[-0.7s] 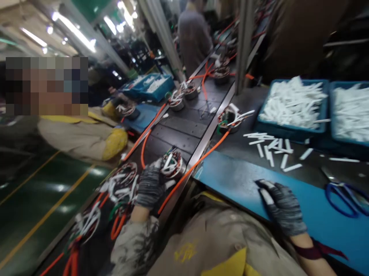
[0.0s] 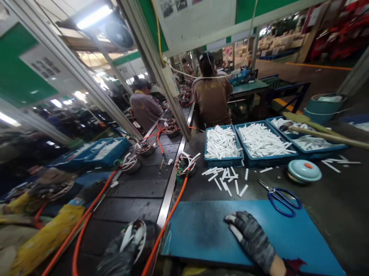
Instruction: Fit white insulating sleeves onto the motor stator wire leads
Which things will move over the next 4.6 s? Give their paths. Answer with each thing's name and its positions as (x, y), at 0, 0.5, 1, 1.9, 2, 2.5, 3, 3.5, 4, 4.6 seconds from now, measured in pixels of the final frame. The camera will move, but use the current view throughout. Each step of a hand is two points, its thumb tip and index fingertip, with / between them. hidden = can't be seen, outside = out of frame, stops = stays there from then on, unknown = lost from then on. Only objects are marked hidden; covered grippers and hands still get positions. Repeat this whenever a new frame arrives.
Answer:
motor stator with orange cable: (174, 230) (206, 214) (208, 212) (205, 217) (206, 217) (213, 220) (202, 213) (197, 211) stops
white insulating sleeve: (237, 187) (237, 187) (237, 187) (237, 187) (237, 187) (237, 187) (236, 195) (235, 206) (217, 212) (219, 206)
right hand: (233, 223)/(225, 219) (229, 226)/(218, 214) (228, 216)/(217, 203) (209, 216)/(209, 213) (208, 216)/(209, 213) (226, 213)/(227, 206) (231, 201)/(229, 198) (235, 206)/(233, 200) (218, 212)/(215, 214) (224, 191)/(220, 188)

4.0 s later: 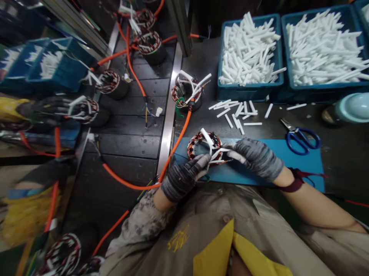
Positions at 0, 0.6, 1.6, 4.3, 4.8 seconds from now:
motor stator with orange cable: (205, 150) (208, 152) (209, 153) (63, 234) (63, 234)
motor stator with orange cable: (111, 83) (111, 83) (111, 83) (111, 83) (76, 116)
white insulating sleeve: (253, 124) (257, 125) (221, 162) hidden hidden
left hand: (204, 168)/(208, 156) (213, 167)/(208, 152) (211, 165)/(216, 158) (138, 122)/(126, 113) (138, 121)/(122, 113)
right hand: (228, 151)/(222, 150) (238, 130)/(231, 126) (220, 160)/(218, 172) (231, 177)/(228, 172) (242, 167)/(236, 165)

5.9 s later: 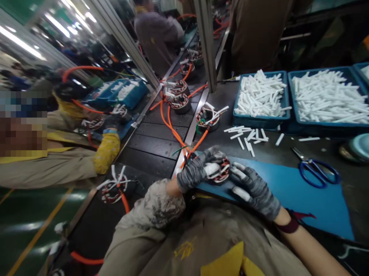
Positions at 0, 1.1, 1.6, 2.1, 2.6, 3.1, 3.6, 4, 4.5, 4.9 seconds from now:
motor stator with orange cable: (217, 168) (220, 168) (222, 168) (220, 169) (220, 163) (220, 162) (219, 160) (219, 161) (220, 162) (222, 159)
white insulating sleeve: hidden (251, 148) (251, 148) (251, 148) (251, 148) (251, 180) (235, 165) (243, 171) (237, 166) (241, 159)
left hand: (219, 167)/(220, 150) (218, 168)/(217, 170) (223, 171)/(217, 165) (205, 189)/(213, 165) (234, 181)/(224, 159) (210, 175)/(220, 171) (214, 174)/(223, 169) (213, 176)/(225, 169) (215, 177)/(226, 169) (224, 178)/(228, 167)
right hand: (234, 185)/(230, 170) (223, 171)/(221, 168) (232, 171)/(230, 165) (233, 183)/(236, 179) (252, 160)/(252, 156) (253, 181)/(250, 179) (235, 168)/(231, 165) (238, 173)/(238, 169) (239, 167)/(236, 167) (260, 146)/(254, 144)

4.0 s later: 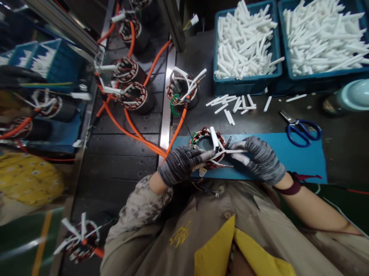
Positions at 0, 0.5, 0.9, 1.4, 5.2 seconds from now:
white insulating sleeve: (235, 151) (228, 146) (231, 137) (231, 137) hidden
white insulating sleeve: (268, 103) (268, 103) (268, 103) (260, 138) hidden
left hand: (203, 162)/(215, 152) (205, 162)/(216, 150) (215, 163)/(218, 150) (213, 162)/(219, 154) unknown
right hand: (230, 154)/(228, 148) (230, 148)/(226, 147) (250, 118)/(242, 116) (257, 138)/(259, 130) (242, 155)/(237, 150)

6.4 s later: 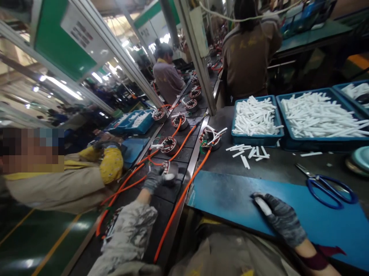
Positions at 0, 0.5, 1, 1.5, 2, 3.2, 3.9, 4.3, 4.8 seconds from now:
motor stator with orange cable: (169, 172) (213, 187) (228, 186) (225, 186) (225, 186) (234, 195) stops
left hand: (178, 170)/(172, 172) (222, 192)/(223, 181) (225, 192)/(227, 186) (220, 185)/(223, 183) (220, 183)/(224, 178) (238, 191)/(241, 186) (237, 195)/(234, 187) (233, 193)/(234, 187) (227, 188)/(230, 194)
right hand: (257, 200)/(253, 196) (246, 201)/(239, 190) (249, 195)/(239, 183) (227, 190)/(220, 182) (231, 171)/(230, 180) (249, 183)/(258, 209) (238, 187)/(247, 201) (242, 191)/(233, 188) (234, 194)/(233, 194)

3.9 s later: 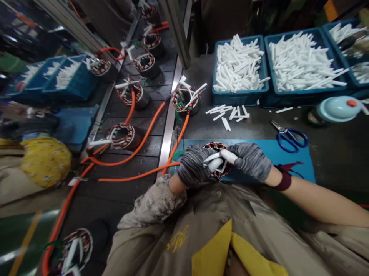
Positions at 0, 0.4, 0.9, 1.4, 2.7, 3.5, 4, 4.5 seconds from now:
motor stator with orange cable: (217, 159) (218, 159) (217, 160) (221, 161) (203, 153) stops
white insulating sleeve: (227, 124) (227, 124) (227, 124) (227, 124) (235, 146) (216, 149) (220, 154) hidden
left hand: (219, 159)/(216, 152) (215, 157)/(215, 151) (210, 154)/(212, 159) (228, 159)/(216, 156) (200, 171)/(204, 158) (196, 170)/(205, 155) (203, 164)/(211, 155) (203, 165)/(210, 153)
right hand: (221, 151)/(228, 162) (226, 155)/(216, 153) (218, 159)/(215, 159) (229, 153)/(228, 150) (241, 145)/(236, 143) (216, 153)/(208, 145) (226, 153)/(225, 156) unknown

